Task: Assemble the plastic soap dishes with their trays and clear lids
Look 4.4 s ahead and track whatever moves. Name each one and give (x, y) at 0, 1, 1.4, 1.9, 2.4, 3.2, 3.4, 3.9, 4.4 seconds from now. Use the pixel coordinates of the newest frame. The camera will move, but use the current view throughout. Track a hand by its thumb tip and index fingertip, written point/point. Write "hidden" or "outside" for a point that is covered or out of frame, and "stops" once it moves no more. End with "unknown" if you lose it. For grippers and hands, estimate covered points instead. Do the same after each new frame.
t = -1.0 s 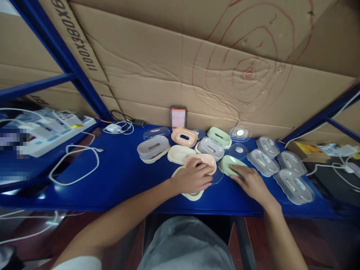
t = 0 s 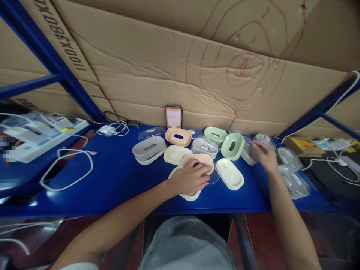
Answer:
grey slotted soap tray: (251, 151) (250, 147) (224, 124) (224, 133) stops
cream soap dish base: hidden (246, 153) (242, 150) (235, 145) stops
grey slotted soap tray: (295, 183) (295, 183) (295, 183) (280, 176) (246, 170) (248, 168) (248, 168) (255, 161) (222, 133)
left hand: (208, 183)/(207, 180) (208, 183)/(205, 180) (208, 183)/(205, 180) (212, 195)/(211, 191) (213, 194)/(212, 190) (211, 192)/(209, 189) stops
right hand: (253, 145)/(253, 142) (252, 148)/(250, 146) (226, 133)/(226, 129) (271, 179)/(287, 165) (244, 171)/(251, 163) (245, 175)/(247, 169) (247, 178)/(248, 170) (251, 167)/(255, 164) (224, 141)/(222, 137)

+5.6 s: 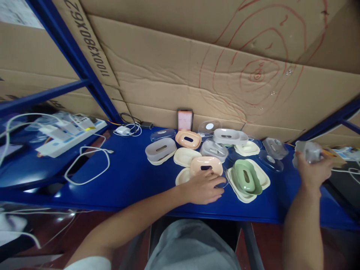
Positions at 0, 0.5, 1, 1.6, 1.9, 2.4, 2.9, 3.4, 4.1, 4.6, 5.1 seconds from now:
grey slotted soap tray: (308, 153) (208, 146) (204, 147) (207, 138) (218, 135) stops
clear lid with sticker: (309, 151) (210, 142) (226, 135) hidden hidden hidden hidden hidden hidden hidden hidden
cream soap dish base: hidden hidden hidden (204, 150) (202, 146) (202, 149) (201, 149) hidden hidden hidden (187, 158)
grey slotted soap tray: (276, 149) (276, 149) (276, 149) (276, 149) (276, 149) (270, 140) (266, 132) (211, 142) (203, 141) (202, 138) (233, 130)
clear lid with sticker: (276, 146) (276, 146) (276, 146) (276, 146) (276, 146) (270, 137) (266, 129) (213, 138) (224, 129) hidden hidden
cream soap dish base: hidden hidden hidden hidden hidden hidden hidden hidden (201, 154) (202, 148) (195, 143)
left hand: (221, 195)/(220, 193) (207, 159)/(197, 130) (203, 149)/(194, 136) (205, 153)/(194, 133) (202, 154)/(198, 139) (202, 152)/(202, 144) (210, 160)/(202, 137) (203, 151)/(195, 133) (198, 146)/(192, 133) (199, 149)/(192, 131) (190, 137)/(182, 128)
right hand: (292, 151)/(320, 153) (210, 161)/(204, 136) (222, 135)/(220, 127) (217, 134)/(215, 141) (222, 135)/(218, 135) unknown

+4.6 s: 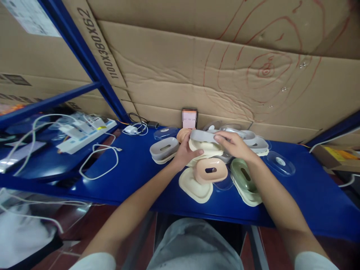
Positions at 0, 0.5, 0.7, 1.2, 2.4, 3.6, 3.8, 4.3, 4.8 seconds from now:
pink slotted soap tray: (211, 170) (211, 170) (211, 170) (211, 170) (208, 171) (191, 194) (190, 195) (192, 196) (192, 197)
cream soap dish base: (196, 185) (196, 185) (196, 185) (196, 185) (192, 196) hidden hidden hidden (196, 214)
clear lid with sticker: (224, 180) (224, 180) (224, 180) (224, 180) (224, 180) (224, 180) (217, 173) (220, 180) (196, 188)
cream soap dish base: hidden (190, 157) (190, 156) (192, 154) (182, 160) stops
grey slotted soap tray: (206, 137) (239, 130) stops
cream soap dish base: (205, 148) (198, 142) (200, 143) (205, 149) stops
left hand: (202, 149)/(196, 130) (193, 137)/(186, 127) (191, 138)/(184, 128) (195, 159)/(198, 150) (193, 211)/(197, 205) (182, 211)/(185, 198) (182, 210)/(184, 199) (182, 211)/(184, 189) (184, 213)/(187, 193)
right hand: (214, 137)/(207, 139) (246, 125)/(243, 119) (264, 148)/(261, 142) (285, 182)/(282, 173) (218, 184)/(212, 176) (201, 211)/(193, 202) (213, 196)/(212, 182) (236, 184)/(230, 181) (207, 187)/(202, 178)

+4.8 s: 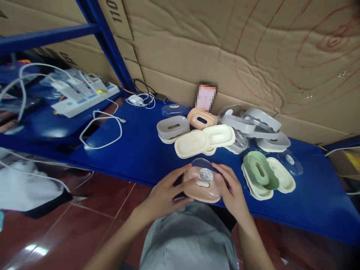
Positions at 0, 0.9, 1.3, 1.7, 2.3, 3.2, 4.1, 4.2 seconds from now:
pink slotted soap tray: (202, 184) (203, 185) (200, 185) (142, 160) (139, 154) stops
clear lid with sticker: (205, 174) (203, 183) (200, 183) (141, 158) (137, 151) stops
green slotted soap tray: (261, 170) (261, 170) (261, 170) (260, 168) (225, 174) (230, 171) (200, 180) (200, 180)
cream soap dish base: (191, 144) (191, 144) (191, 144) (191, 144) (191, 143) (195, 179) hidden hidden
left hand: (191, 197)/(197, 178) (190, 198)/(195, 185) (186, 196)/(191, 184) (135, 176)/(129, 161) (189, 160)/(193, 151) (185, 191)/(191, 183) (185, 178)/(193, 164) (194, 181)/(198, 166)
right hand: (218, 176)/(213, 166) (205, 206)/(199, 187) (203, 209)/(201, 183) (253, 182)/(256, 171) (230, 197)/(221, 190) (227, 190)/(225, 177) (236, 193)/(232, 180) (267, 189)/(269, 177)

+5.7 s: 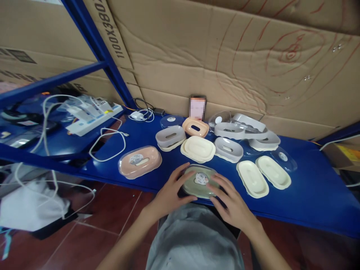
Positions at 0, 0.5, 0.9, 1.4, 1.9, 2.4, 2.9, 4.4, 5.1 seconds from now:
green slotted soap tray: (201, 182) (200, 182) (202, 181) (200, 181) (196, 183) (128, 139) (133, 139) stops
cream soap dish base: (200, 148) (200, 148) (200, 148) (200, 148) (200, 148) (200, 148) (200, 148) (222, 170) (212, 181)
cream soap dish base: (194, 152) (194, 152) (194, 152) (194, 152) (194, 152) (194, 152) (194, 152) (186, 173) (185, 157)
left hand: (195, 198)/(196, 172) (194, 196)/(196, 174) (193, 194)/(196, 174) (193, 193)/(195, 173) (185, 197)/(189, 178) (129, 146)/(115, 134) (120, 145)/(118, 133) (182, 186)/(193, 184) (204, 193)/(205, 189)
right hand: (212, 199)/(205, 185) (211, 199)/(204, 186) (251, 178)/(247, 165) (277, 174)/(275, 165) (225, 197)/(223, 181) (219, 194)/(217, 180) (220, 193)/(217, 182) (228, 188)/(222, 178) (221, 182)/(216, 171)

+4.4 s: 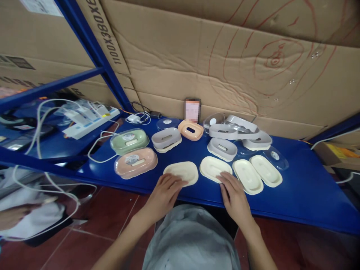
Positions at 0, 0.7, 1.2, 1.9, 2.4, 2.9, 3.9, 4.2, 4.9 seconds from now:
grey slotted soap tray: (224, 131) (224, 131) (224, 131) (224, 131) (224, 131) (215, 155) (213, 158) stops
cream soap dish base: (216, 170) (207, 181) (206, 180) (202, 187) hidden hidden hidden hidden hidden
cream soap dish base: (181, 173) (181, 158) stops
grey slotted soap tray: (222, 149) (222, 149) (222, 149) (208, 172) (203, 178) (203, 181) (203, 182) (202, 181) (205, 182)
clear lid with sticker: hidden hidden hidden hidden (208, 137) (208, 137) (204, 134) (199, 176) (204, 178)
left hand: (178, 186)/(188, 184) (199, 192)/(200, 189) (179, 174)/(182, 164) (193, 189)/(195, 175) (194, 190)/(197, 180) (195, 193)/(196, 186) (198, 195)/(197, 186) (196, 193)/(193, 175) (194, 194)/(197, 174)
right hand: (223, 187)/(216, 177) (215, 181)/(210, 170) (217, 178)/(214, 165) (217, 187)/(211, 178) (214, 195)/(207, 184) (216, 160)/(213, 153) (209, 134)/(206, 133) (207, 182)/(197, 178) (205, 196)/(195, 184)

